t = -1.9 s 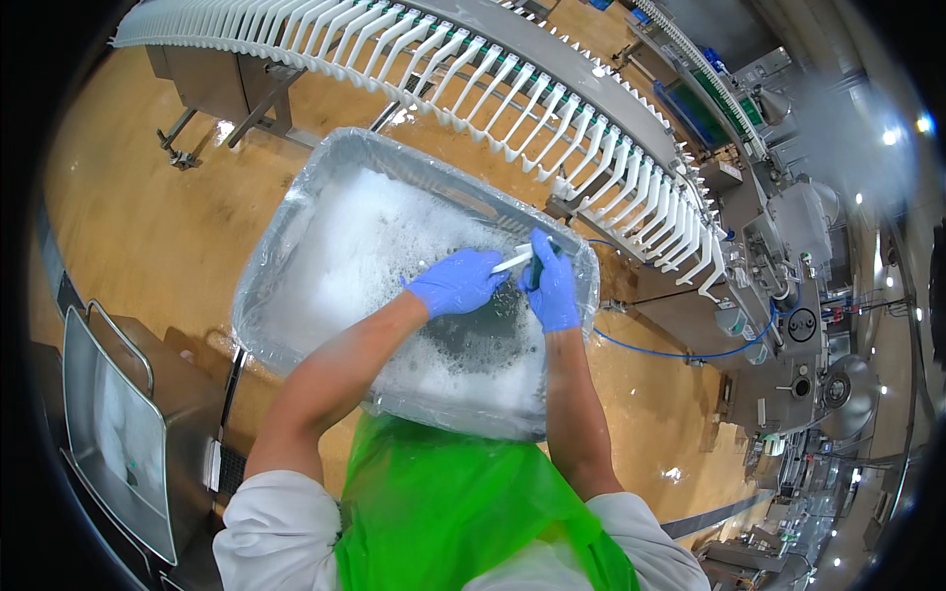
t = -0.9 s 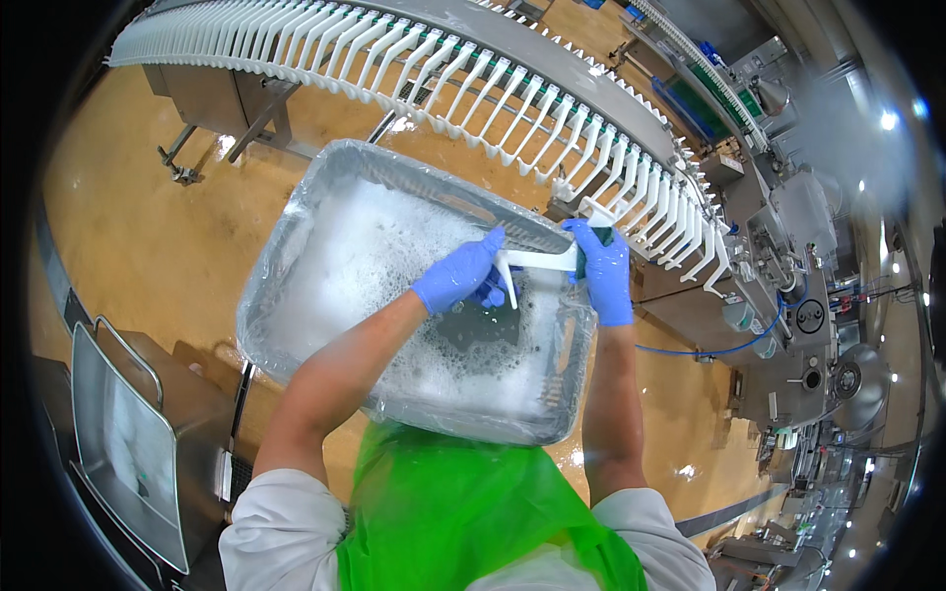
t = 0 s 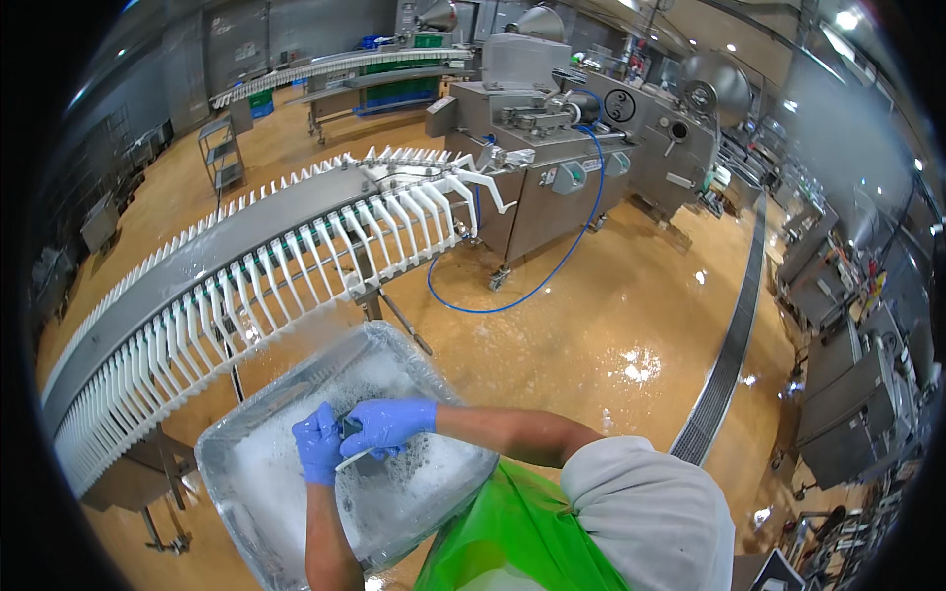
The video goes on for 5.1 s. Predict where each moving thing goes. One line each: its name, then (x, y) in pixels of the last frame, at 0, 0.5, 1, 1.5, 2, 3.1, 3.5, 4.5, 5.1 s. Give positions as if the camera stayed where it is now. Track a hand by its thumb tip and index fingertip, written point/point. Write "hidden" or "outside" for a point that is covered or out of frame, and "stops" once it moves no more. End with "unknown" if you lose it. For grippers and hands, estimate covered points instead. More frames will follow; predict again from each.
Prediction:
white plastic conveyor hook: (349, 460) (376, 432) (360, 399) (367, 436) (328, 417) (324, 426) (367, 329) (453, 186) (439, 187)
dark green scouring sponge: (349, 427) (365, 396) (373, 393) (362, 411) (351, 428) (393, 404) (411, 393) hidden hidden
left hand: (322, 407)/(332, 427) (343, 415)/(357, 433) (354, 415)/(359, 423) (358, 441)/(355, 446) (298, 409)/(320, 431) (291, 419)/(301, 421) (319, 303)/(338, 324) (454, 360)/(456, 359) (452, 356)/(452, 357)
right hand: (348, 451)/(366, 454) (352, 418)/(340, 403) (365, 405)/(377, 413) (409, 440)/(412, 436) (354, 440)/(349, 444) (343, 442)/(355, 439) (405, 366)/(389, 383) (454, 196)/(452, 183) (448, 208)/(444, 188)

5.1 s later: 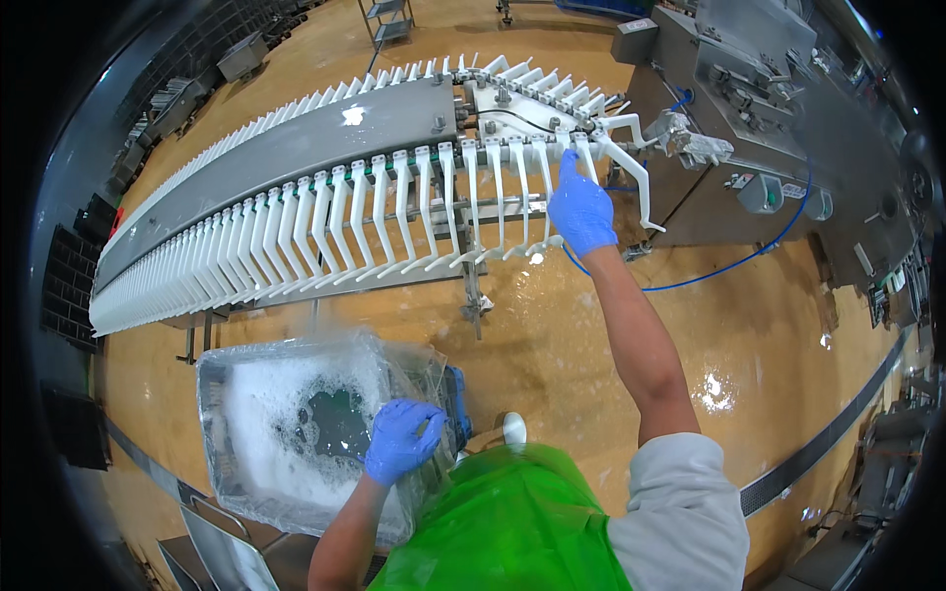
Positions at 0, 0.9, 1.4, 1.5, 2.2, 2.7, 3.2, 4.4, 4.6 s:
green scrub brush: hidden hidden hidden (375, 378) (375, 378) (322, 392) (633, 136) (366, 392) (366, 392)
plastic-lined wash tub on stacked crates: (318, 436) (318, 436) (318, 436) (318, 436) (318, 436) (318, 436) (310, 423) (342, 433) (359, 421)
left hand: (438, 419)/(439, 419) (369, 415)/(363, 405) (269, 445)/(260, 441) (264, 435)/(261, 437) (333, 441)/(335, 433) (348, 458)/(359, 441) (393, 498)/(401, 489) (363, 432)/(353, 427) (377, 393)/(365, 389)
right hand: (565, 192)/(574, 158) (449, 311)/(430, 275) (317, 386)/(318, 380) (312, 398)/(317, 391) (345, 435)/(348, 426) (319, 427)/(335, 420) (606, 178)/(608, 144) (480, 391)/(470, 370) (629, 423)/(628, 414)

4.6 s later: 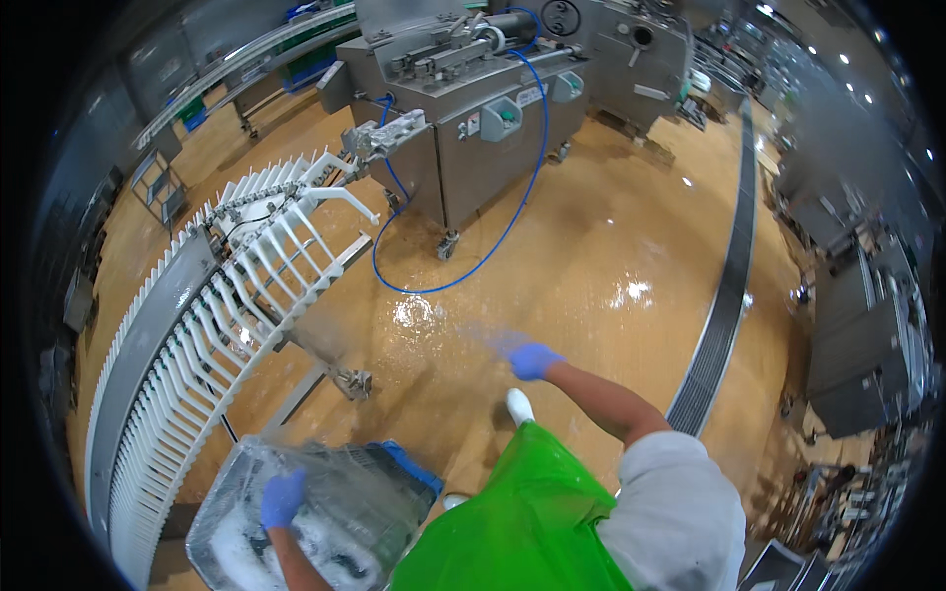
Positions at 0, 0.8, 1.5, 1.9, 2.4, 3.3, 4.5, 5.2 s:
plastic-lined wash tub on stacked crates: (303, 525) (319, 546) (458, 493) (638, 351) (706, 281) (715, 190) (650, 106) hidden
left hand: (296, 494)/(290, 499) (377, 519)/(372, 537) (508, 427)/(496, 452) (667, 297)/(649, 326) (765, 286)/(740, 271) (648, 197)/(629, 176) (635, 121)/(631, 122) (441, 90)/(441, 100)
right hand: (504, 375)/(500, 370) (639, 315)/(636, 315) (653, 298)/(646, 300) (712, 303)/(683, 302) (750, 292)/(750, 289) (753, 221)/(756, 218) (696, 139)/(700, 142) (504, 53)/(498, 52)

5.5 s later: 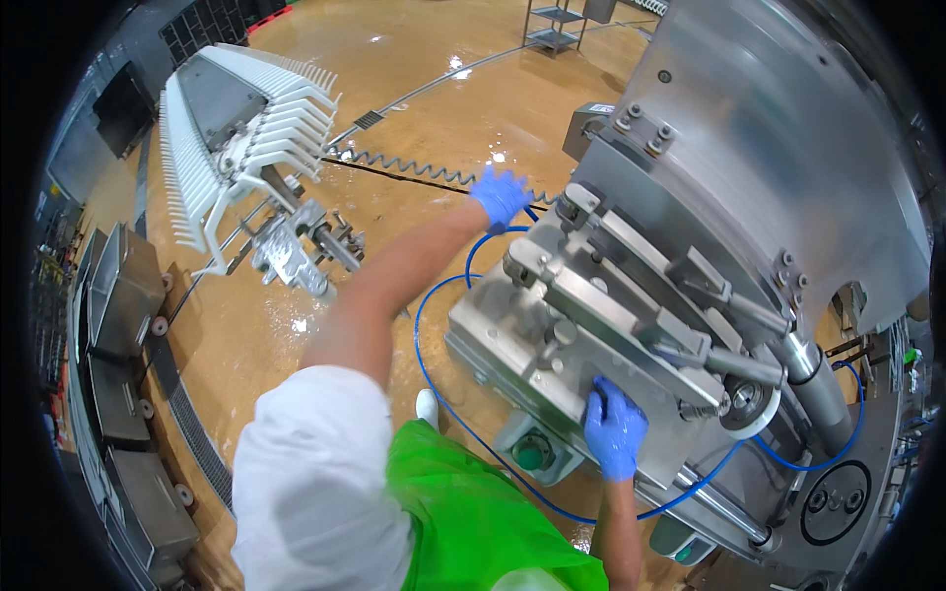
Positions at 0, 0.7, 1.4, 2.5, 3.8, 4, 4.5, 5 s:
blue water hose: (480, 440) (405, 240) (412, 416) (352, 473) (403, 350) (357, 422) (248, 358) (232, 303)
left hand: (510, 220)/(525, 202) (496, 123)/(496, 139) (360, 462)/(371, 479) (288, 468)/(300, 466) (273, 227)/(285, 225) (241, 222)/(250, 219) (192, 239)/(200, 226) (186, 351)/(191, 370)
right hand: (598, 397)/(601, 382) (591, 362)/(605, 339) (401, 367)/(392, 365) (318, 368)/(312, 378) (211, 317)/(221, 309) (199, 312)/(206, 303) (126, 254)/(132, 244) (227, 198)/(230, 188)

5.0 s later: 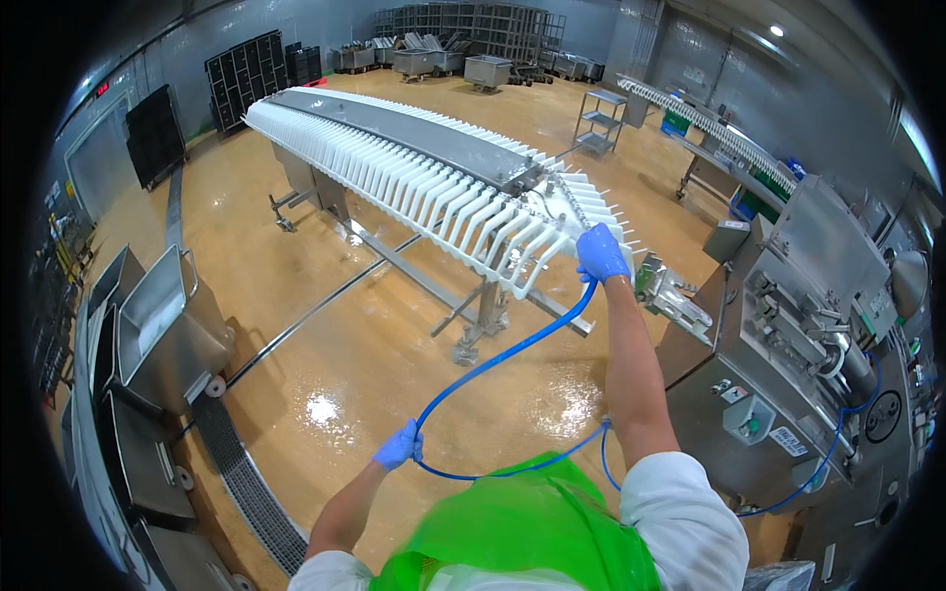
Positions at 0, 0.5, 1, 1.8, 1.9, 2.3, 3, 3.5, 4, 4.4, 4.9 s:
blue water hose: (488, 365) (475, 352) (380, 288) (273, 214) (280, 198) (274, 167) (240, 146) (241, 137) (235, 120) (216, 141) (217, 148)
left hand: (414, 424)/(417, 449) (394, 418)/(386, 431) (330, 370)/(321, 390) (236, 285)/(236, 302) (240, 268)/(238, 283) (245, 223)/(244, 238) (226, 194)/(224, 207) (229, 170)/(231, 176) (260, 116)/(263, 108) (244, 134)/(252, 127) (267, 153)/(267, 158)
right hand: (584, 250)/(592, 243) (513, 194)/(518, 200) (368, 152)/(370, 157) (302, 133)/(308, 136) (308, 119)/(312, 125) (276, 106)/(278, 110) (244, 100)/(250, 98) (262, 90)/(267, 89) (248, 111)/(251, 110) (237, 120)/(240, 117) (235, 140)/(239, 138)

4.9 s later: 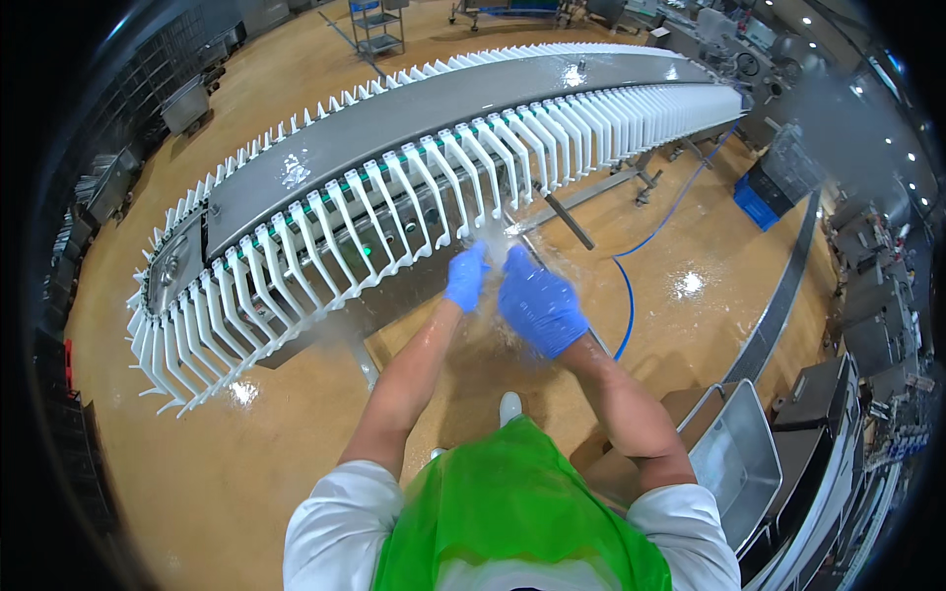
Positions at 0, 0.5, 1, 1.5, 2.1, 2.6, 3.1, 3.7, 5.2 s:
blue water hose: (630, 307) (668, 243) (658, 225) (682, 195) (712, 183) (732, 196) (735, 171) (737, 157) (750, 155)
left hand: (482, 246)/(487, 255) (401, 238)/(404, 242) (406, 244)/(412, 251) (419, 232)/(420, 240) (454, 210)/(452, 220) (491, 194)/(487, 202) (524, 181)/(518, 188) (554, 167)/(550, 173) (615, 143)/(609, 148)
right hand: (517, 287)/(518, 267) (656, 157)/(661, 157) (662, 121)/(666, 124) (684, 103)/(688, 110) (701, 120)/(704, 119) (725, 134)/(730, 137) (735, 112)/(737, 116) (720, 109)/(723, 110) (751, 114)/(753, 118)

